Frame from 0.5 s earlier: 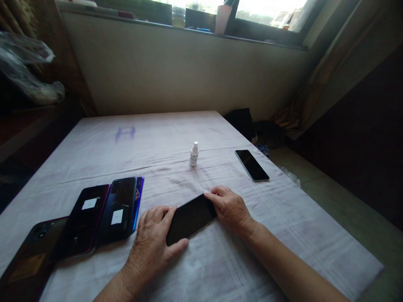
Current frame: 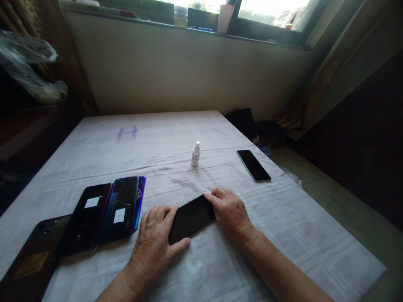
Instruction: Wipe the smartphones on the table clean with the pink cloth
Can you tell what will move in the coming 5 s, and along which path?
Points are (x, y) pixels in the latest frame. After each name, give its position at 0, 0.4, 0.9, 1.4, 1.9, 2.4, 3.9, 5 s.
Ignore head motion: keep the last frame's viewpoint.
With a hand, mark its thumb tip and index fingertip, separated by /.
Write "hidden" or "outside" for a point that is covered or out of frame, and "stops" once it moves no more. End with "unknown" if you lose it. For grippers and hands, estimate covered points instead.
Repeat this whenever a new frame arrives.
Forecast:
small pink cloth: hidden (202, 199) hidden hidden hidden hidden (211, 217) (209, 198)
right hand: (212, 199)/(204, 196) (207, 201)/(200, 194) (202, 206)/(194, 202) (211, 207)/(203, 200) (209, 212)/(201, 203) (215, 215)/(205, 207) (217, 226)/(207, 217) (215, 197)/(204, 199)

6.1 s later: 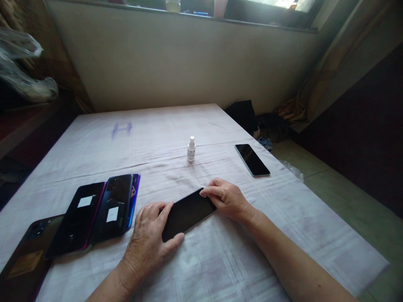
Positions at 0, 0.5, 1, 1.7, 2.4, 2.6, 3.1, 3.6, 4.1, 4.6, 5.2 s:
small pink cloth: (203, 195) (207, 200) hidden hidden hidden hidden hidden hidden hidden (201, 222) (197, 220)
right hand: (208, 193)/(201, 195) (212, 198)/(204, 203) (203, 194)/(196, 195) (205, 206)/(194, 204) (218, 217)/(208, 209) (212, 220)/(201, 214) (212, 217)/(200, 212) (214, 217)/(203, 211) (213, 221)/(202, 214) (205, 228)/(196, 221) (199, 228)/(192, 221)

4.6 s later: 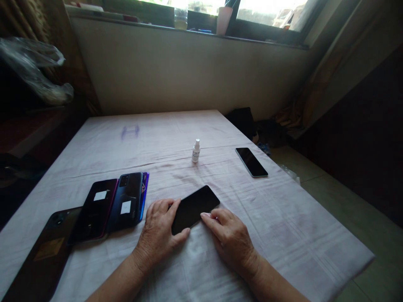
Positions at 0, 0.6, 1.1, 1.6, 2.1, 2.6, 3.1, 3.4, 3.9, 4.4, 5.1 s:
left hand: (182, 226)/(181, 201) (183, 226)/(181, 201) (183, 226)/(182, 201) (182, 226)/(182, 201) (183, 226)/(182, 202) (182, 226)/(181, 200) (181, 226)/(181, 200) (181, 226)/(180, 199) (181, 226)/(177, 194) (175, 232)/(170, 204) (174, 232)/(170, 206)
right hand: (210, 220)/(202, 215) (205, 220)/(198, 215) (204, 219)/(197, 213) (210, 212)/(203, 205) (208, 208)/(203, 202) (206, 210)/(197, 206) (208, 202)/(199, 198) (202, 206)/(194, 201) (198, 203)/(191, 199) (209, 195)/(202, 190) (190, 206)/(184, 204)

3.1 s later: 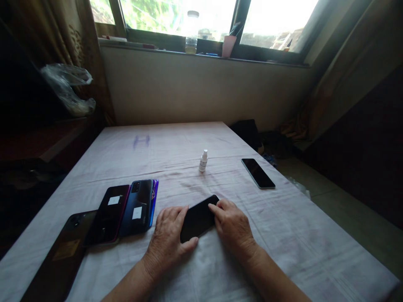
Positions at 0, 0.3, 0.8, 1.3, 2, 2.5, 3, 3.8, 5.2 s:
left hand: (189, 235)/(190, 207) (188, 235)/(189, 207) (189, 235)/(186, 201) (183, 241)/(179, 212) stops
right hand: (216, 212)/(207, 207) (210, 215)/(201, 210) (205, 212)/(198, 208) (217, 204)/(210, 199) (198, 215)/(192, 212) (213, 231)/(201, 228) (205, 211)/(194, 210) (219, 231)/(204, 230) (209, 232)/(198, 236)

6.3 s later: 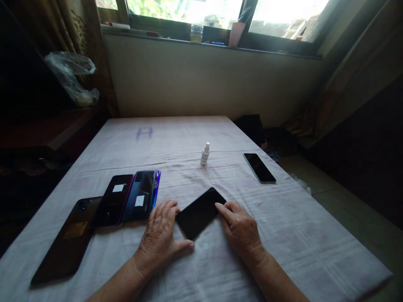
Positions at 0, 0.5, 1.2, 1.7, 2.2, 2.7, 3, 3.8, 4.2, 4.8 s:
left hand: (190, 239)/(181, 210) (186, 235)/(189, 211) (187, 235)/(189, 211) (188, 236)/(189, 212) (188, 236)/(190, 212) (185, 235)/(185, 225) (184, 237)/(185, 226) (184, 236)/(185, 225) (180, 234)/(185, 213) (180, 232)/(183, 212)
right hand: (225, 213)/(215, 205) (217, 200)/(207, 196) (215, 215)/(205, 211) (212, 215)/(202, 212) (213, 210)/(203, 207) (205, 210)/(197, 208) (204, 208)/(196, 205) (196, 209)/(190, 207) (193, 215)/(187, 213) (192, 219)/(186, 216)

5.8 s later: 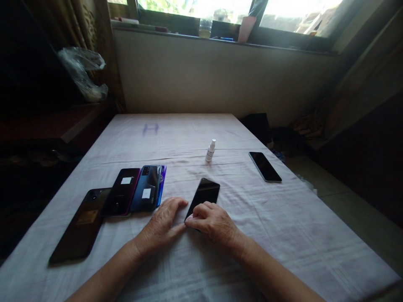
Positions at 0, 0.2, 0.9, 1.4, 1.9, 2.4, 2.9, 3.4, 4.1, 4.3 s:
small pink cloth: (190, 218) (192, 219) (211, 229) (210, 222) (206, 222) (203, 220) (202, 213) hidden hidden hidden
right hand: (193, 223)/(187, 224) (196, 223)/(188, 225) (215, 231)/(205, 235) (215, 225)/(206, 225) (210, 227)/(202, 228) (207, 224)/(199, 225) (205, 218)/(196, 218) (202, 212)/(193, 210) (199, 206)/(191, 204) (199, 211)/(190, 210)

